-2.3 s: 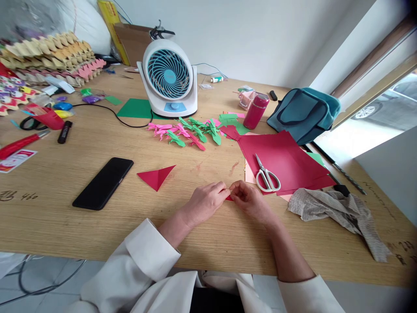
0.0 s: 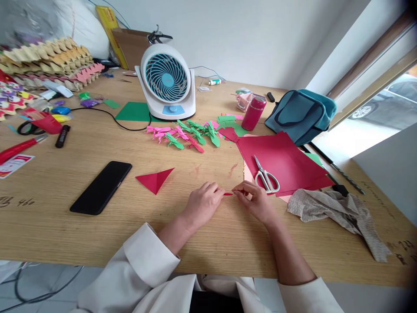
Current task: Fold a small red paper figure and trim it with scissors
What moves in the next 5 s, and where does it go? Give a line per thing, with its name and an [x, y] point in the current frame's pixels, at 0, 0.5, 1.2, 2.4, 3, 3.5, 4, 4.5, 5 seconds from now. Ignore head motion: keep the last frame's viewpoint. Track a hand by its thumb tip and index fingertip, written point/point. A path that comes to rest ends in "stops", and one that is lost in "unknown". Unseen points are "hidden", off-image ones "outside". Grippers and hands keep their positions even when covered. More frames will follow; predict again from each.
small red folded paper figure: [227, 194] [227, 198] [219, 197] [221, 197] [221, 195] [222, 193] [224, 194] stops
left hand: [220, 196]/[222, 196] [221, 200]/[221, 201] [225, 195]/[228, 198] [223, 189]/[230, 190] [227, 191]/[233, 188] [229, 191]/[227, 193] [224, 186]/[228, 188] [225, 189]/[231, 190] [225, 190]/[230, 190]
right hand: [236, 191]/[233, 195] [234, 197]/[230, 200] [231, 193]/[229, 194] [234, 191]/[231, 188] [229, 198]/[225, 197] [228, 197]/[228, 200] stops

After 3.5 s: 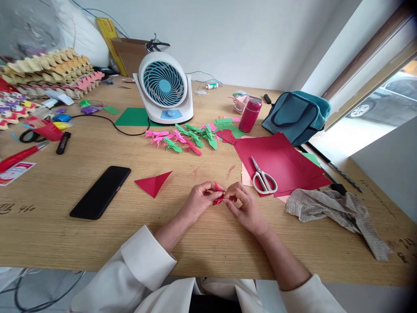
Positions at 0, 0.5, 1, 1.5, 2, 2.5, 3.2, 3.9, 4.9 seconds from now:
right hand: [226, 199]/[225, 202] [229, 195]/[229, 198] [227, 196]/[228, 197] [228, 197]/[227, 196] [227, 196]/[226, 196] [228, 197]/[226, 195] [229, 195]/[227, 194] [229, 194]/[228, 194] [230, 193]/[230, 188]

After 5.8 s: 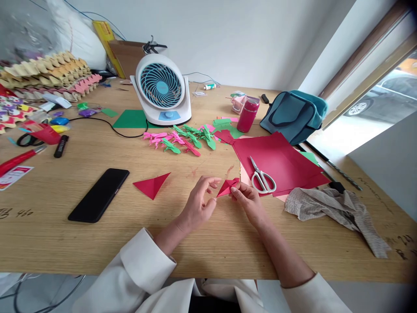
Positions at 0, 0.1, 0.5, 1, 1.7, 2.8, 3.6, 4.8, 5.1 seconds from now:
small red folded paper figure: [227, 187] [226, 188] [225, 189] [225, 191] [222, 192] [218, 201] [216, 198] stops
left hand: [215, 197]/[223, 183] [219, 193]/[224, 186] [226, 197]/[226, 194] [228, 201]/[226, 199] [229, 203]/[224, 204] [221, 191]/[215, 199] [219, 188]/[214, 195] [218, 194]/[216, 199] [218, 191]/[214, 196]
right hand: [231, 188]/[232, 197] [230, 190]/[231, 198] [229, 191]/[227, 196] [230, 190]/[229, 198] [226, 189]/[226, 193] [220, 196]/[223, 206] [218, 197]/[222, 208] [218, 203]/[220, 208] [219, 200]/[220, 207]

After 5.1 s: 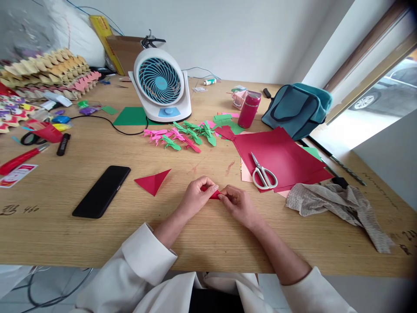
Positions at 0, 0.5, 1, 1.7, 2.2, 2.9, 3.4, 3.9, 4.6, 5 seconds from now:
small red folded paper figure: [214, 193] [212, 192] [215, 186] [212, 185] [213, 187] [215, 182] [221, 185] [225, 185] stops
left hand: [218, 187]/[214, 192] [215, 182]/[211, 187] [217, 184]/[213, 184] [212, 181]/[208, 181] [216, 185]/[211, 187] [222, 189]/[220, 188] [226, 193]/[223, 192] [224, 194]/[222, 193] [222, 193]/[215, 198] [218, 186]/[217, 190]
right hand: [220, 196]/[220, 202] [221, 194]/[221, 203] [224, 190]/[223, 198] [223, 194]/[223, 197] [219, 196]/[222, 199] [219, 194]/[223, 197] [224, 190]/[227, 193] [225, 187]/[228, 192] [223, 190]/[226, 192] [226, 187]/[229, 188]

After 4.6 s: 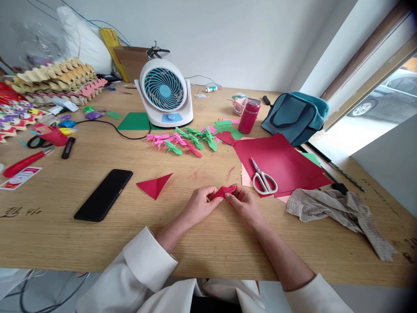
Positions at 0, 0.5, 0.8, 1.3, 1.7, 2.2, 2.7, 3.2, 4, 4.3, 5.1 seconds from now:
small red folded paper figure: [223, 191] [226, 190] [224, 190] [223, 192] [223, 193] [223, 194] [225, 197] [227, 198] [225, 198] [225, 197] [220, 203]
left hand: [223, 197]/[216, 203] [219, 191]/[218, 195] [218, 189]/[217, 197] [219, 188]/[220, 196] [224, 197]/[225, 189] [218, 196]/[222, 201] [219, 198]/[222, 205] [218, 200]/[221, 206] [218, 198]/[222, 204] [219, 199]/[224, 204] [226, 194]/[231, 197]
right hand: [224, 194]/[227, 197] [227, 192]/[230, 193] [228, 191]/[228, 188] [228, 193]/[226, 191] [228, 191]/[226, 196] [227, 191]/[228, 192] [227, 193]/[228, 196] [231, 190]/[232, 192] [224, 196]/[225, 196] [227, 192]/[228, 195] [224, 198]/[224, 201]

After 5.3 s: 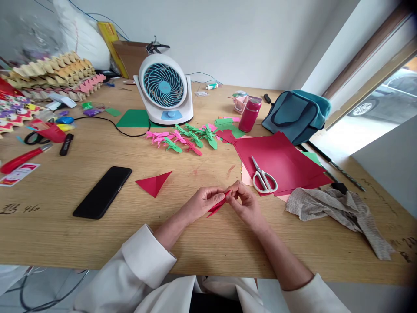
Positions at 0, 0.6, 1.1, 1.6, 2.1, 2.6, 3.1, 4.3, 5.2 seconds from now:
small red folded paper figure: [220, 202] [220, 202] [219, 204] [219, 206] [218, 206] [218, 206] [219, 207] [222, 201] [224, 194]
left hand: [227, 195]/[232, 196] [228, 197]/[234, 197] [226, 196]/[230, 201] [222, 196]/[225, 201] [222, 196]/[227, 200] [224, 195]/[227, 201] [225, 196]/[226, 203] [226, 196]/[230, 194] [223, 196]/[225, 194]

